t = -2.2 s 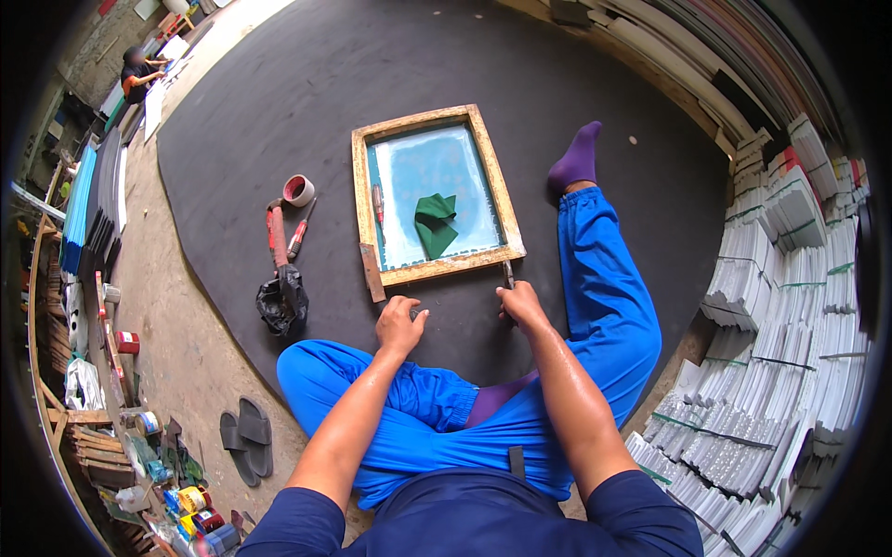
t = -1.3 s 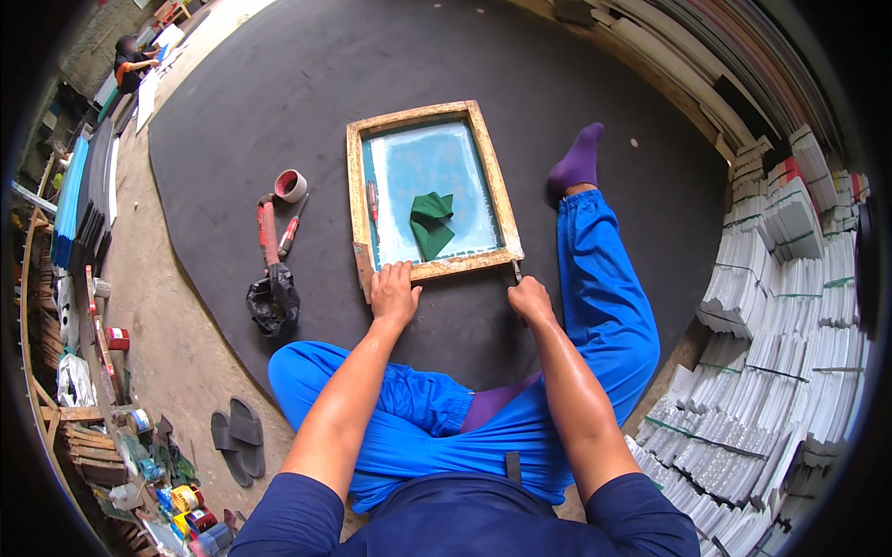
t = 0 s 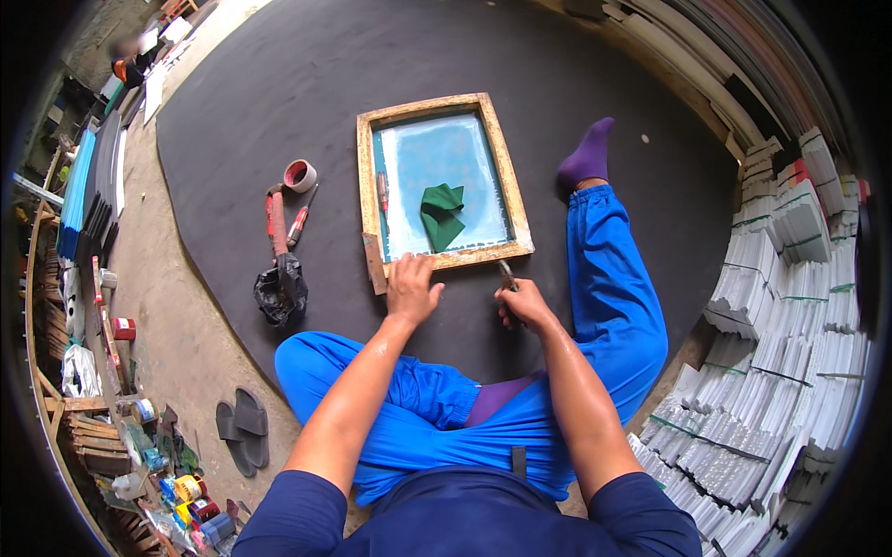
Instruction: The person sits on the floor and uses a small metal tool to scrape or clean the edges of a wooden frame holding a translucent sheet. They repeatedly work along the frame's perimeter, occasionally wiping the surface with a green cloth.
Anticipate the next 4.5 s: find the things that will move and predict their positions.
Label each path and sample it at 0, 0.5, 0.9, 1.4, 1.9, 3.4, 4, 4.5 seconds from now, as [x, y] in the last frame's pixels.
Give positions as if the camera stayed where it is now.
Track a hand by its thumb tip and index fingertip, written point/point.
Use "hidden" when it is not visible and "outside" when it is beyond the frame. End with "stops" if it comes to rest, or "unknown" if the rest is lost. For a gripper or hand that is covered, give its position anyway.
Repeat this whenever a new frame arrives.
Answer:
small metal pliers with dark handles: [510, 284] [470, 319] [526, 275] [526, 268] [526, 271] [475, 318] [531, 270] [531, 268]
left hand: [440, 283]/[433, 257] [445, 303]/[441, 302] [442, 312]/[429, 310] [449, 286]/[441, 264] [449, 286]/[441, 265] [433, 305]/[428, 305] [454, 294]/[449, 276] [454, 290]/[449, 275]
right hand: [496, 294]/[498, 297] [465, 330]/[464, 330] [521, 285]/[525, 290] [526, 279]/[527, 278] [526, 280]/[527, 282] [472, 331]/[465, 320] [523, 280]/[525, 284] [529, 282]/[531, 287]

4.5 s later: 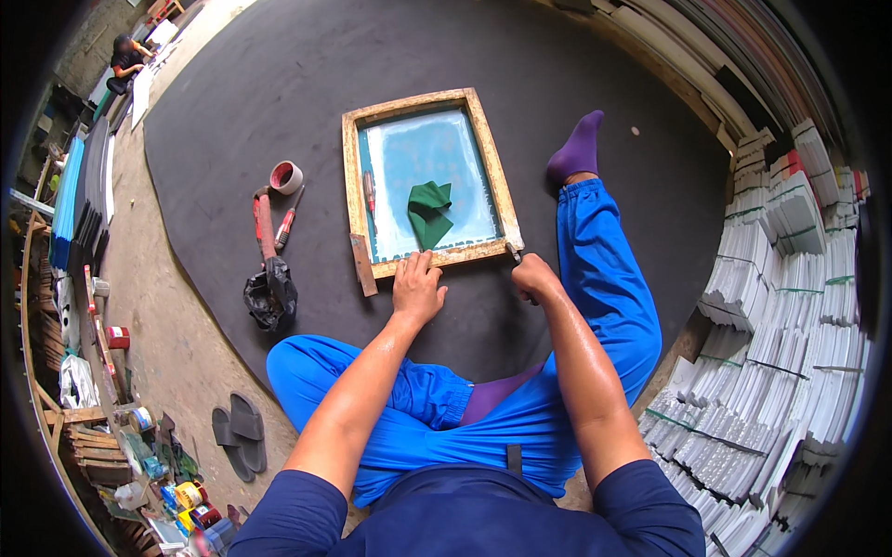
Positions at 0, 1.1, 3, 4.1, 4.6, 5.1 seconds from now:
small metal pliers with dark handles: [521, 265] [469, 307] [514, 269] [511, 271] [520, 266] [517, 264]
left hand: [444, 289]/[438, 274] [443, 293]/[444, 284] [431, 289]/[422, 278] stops
right hand: [519, 278]/[522, 283] [466, 320]/[458, 311] [503, 281]/[502, 278] [507, 279]/[506, 281] [510, 275]/[510, 276] [517, 275]/[513, 281]

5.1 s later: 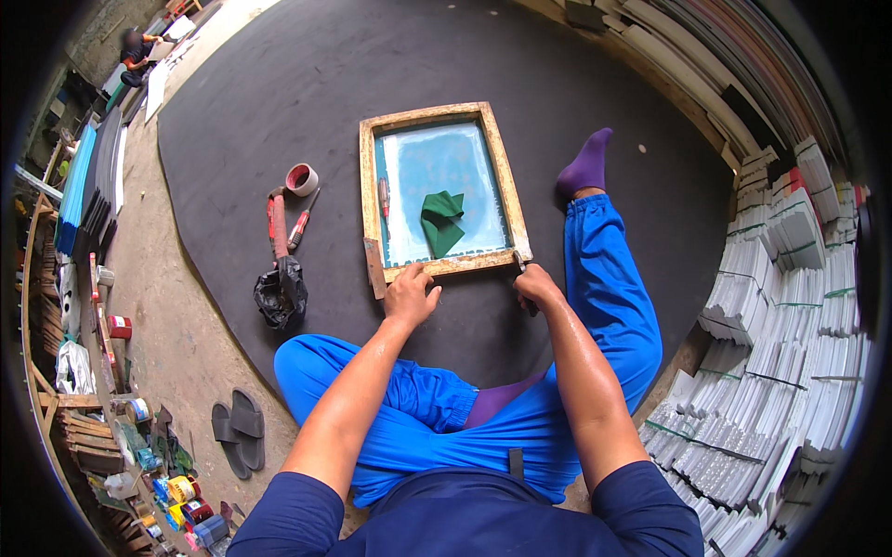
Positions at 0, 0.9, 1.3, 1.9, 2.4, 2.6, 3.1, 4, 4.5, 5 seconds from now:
small metal pliers with dark handles: [524, 274] [500, 290] [463, 320] [526, 275] [529, 270] [532, 271] [523, 272] [469, 310] [463, 320] [477, 313]
left hand: [438, 289]/[429, 283] [443, 289]/[436, 279] [441, 305]/[439, 304] [440, 307]/[432, 298] [446, 299]/[438, 289] [447, 299]/[441, 289] [444, 294]/[438, 287] [448, 298]/[446, 293] [438, 310]/[437, 306] [426, 325]/[421, 319]
right hand: [524, 285]/[520, 292] [494, 303]/[490, 300] [463, 335]/[458, 330] [515, 285]/[517, 287] [519, 281]/[521, 283] [524, 282]/[525, 287] [524, 283]/[520, 291] [474, 320]/[475, 316] [468, 332]/[462, 324] [476, 325]/[480, 327]

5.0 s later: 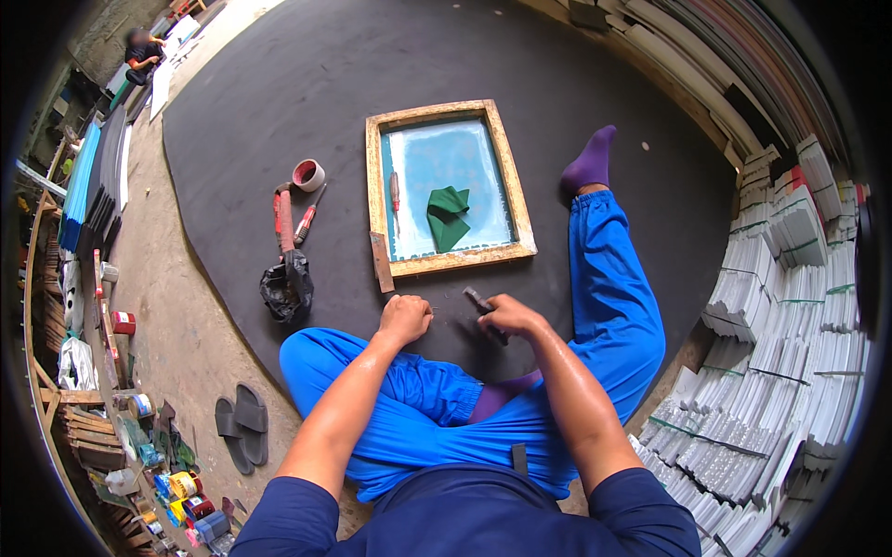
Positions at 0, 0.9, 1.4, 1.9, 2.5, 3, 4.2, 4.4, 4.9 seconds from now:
small metal pliers with dark handles: [484, 308] [534, 263] [534, 269] [480, 309] [537, 273] [536, 268] [475, 306] [466, 317] [485, 313]
left hand: [432, 319]/[427, 314] [443, 293]/[438, 284] [440, 281]/[437, 259] [453, 301]/[450, 299] [440, 307]/[432, 297] [437, 281]/[434, 253] [452, 297]/[453, 287] [441, 302]/[440, 300] [431, 310]/[424, 310]
right hand: [482, 320]/[486, 322] [537, 274]/[539, 269] [528, 277]/[534, 274] [477, 320]/[484, 315] [527, 280]/[541, 292] [534, 278]/[542, 284] [477, 315]/[481, 314] [469, 329]/[468, 326] [480, 323]/[484, 326]

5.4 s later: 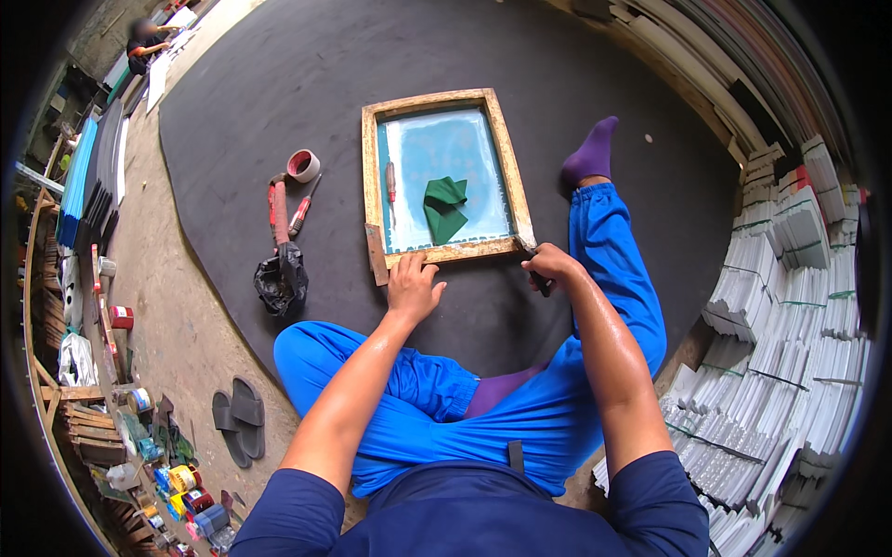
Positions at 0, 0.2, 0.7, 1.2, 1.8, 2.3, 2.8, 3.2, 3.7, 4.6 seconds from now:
small metal pliers with dark handles: [535, 265] [533, 260] [539, 253] [529, 264] [480, 300] [494, 298] [521, 271] [519, 268] [517, 275] [486, 298]
left hand: [442, 286]/[435, 271] [442, 284]/[436, 269] [443, 286]/[436, 273] [440, 285]/[433, 273] [451, 290]/[449, 287] [437, 301]/[432, 300] [436, 295]/[425, 292] [438, 279]/[430, 268] [437, 278]/[429, 267] [429, 312]/[420, 311]
right hand: [523, 264]/[529, 272] [523, 265]/[529, 271] [534, 265]/[540, 271] [523, 270]/[527, 275] [483, 311]/[487, 308] [488, 309]/[491, 311] [513, 278]/[522, 284] [514, 276]/[523, 278] [502, 284]/[505, 290] [477, 307]/[482, 311]

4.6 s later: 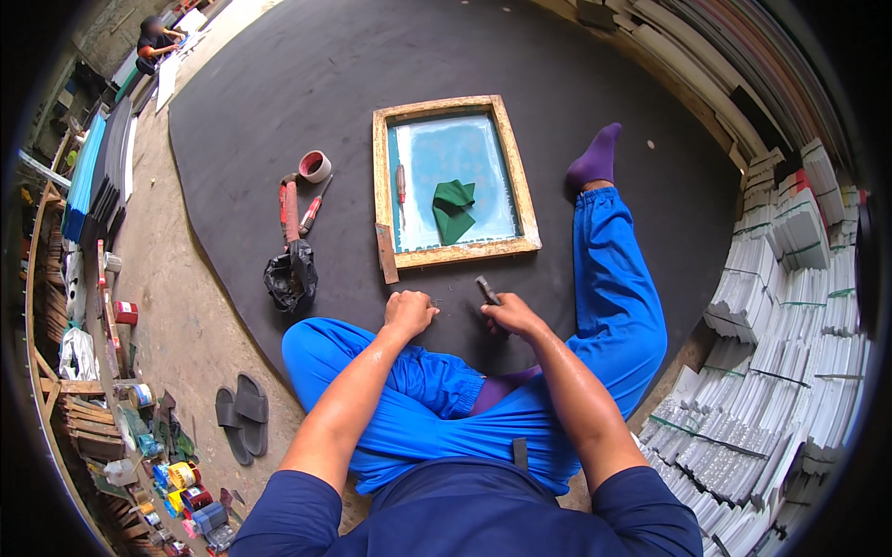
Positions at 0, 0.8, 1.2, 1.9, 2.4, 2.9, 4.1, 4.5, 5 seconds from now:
small metal pliers with dark handles: [492, 298] [527, 267] [527, 269] [476, 303] [492, 298] [528, 266] [498, 291] [472, 314] [517, 276]
left hand: [436, 311]/[426, 310] [451, 283]/[444, 264] [451, 283]/[444, 268] [454, 293]/[452, 283] [436, 310]/[427, 309] [455, 288]/[447, 274] [462, 291]/[460, 278] [451, 297]/[449, 293] [438, 310]/[425, 300]
right hand: [483, 307]/[487, 311] [527, 278]/[530, 281] [525, 278]/[531, 277] [474, 313]/[475, 315] [484, 308]/[487, 312] [525, 276]/[527, 285] [491, 300]/[489, 302] [470, 323]/[470, 325] [507, 287]/[514, 294]

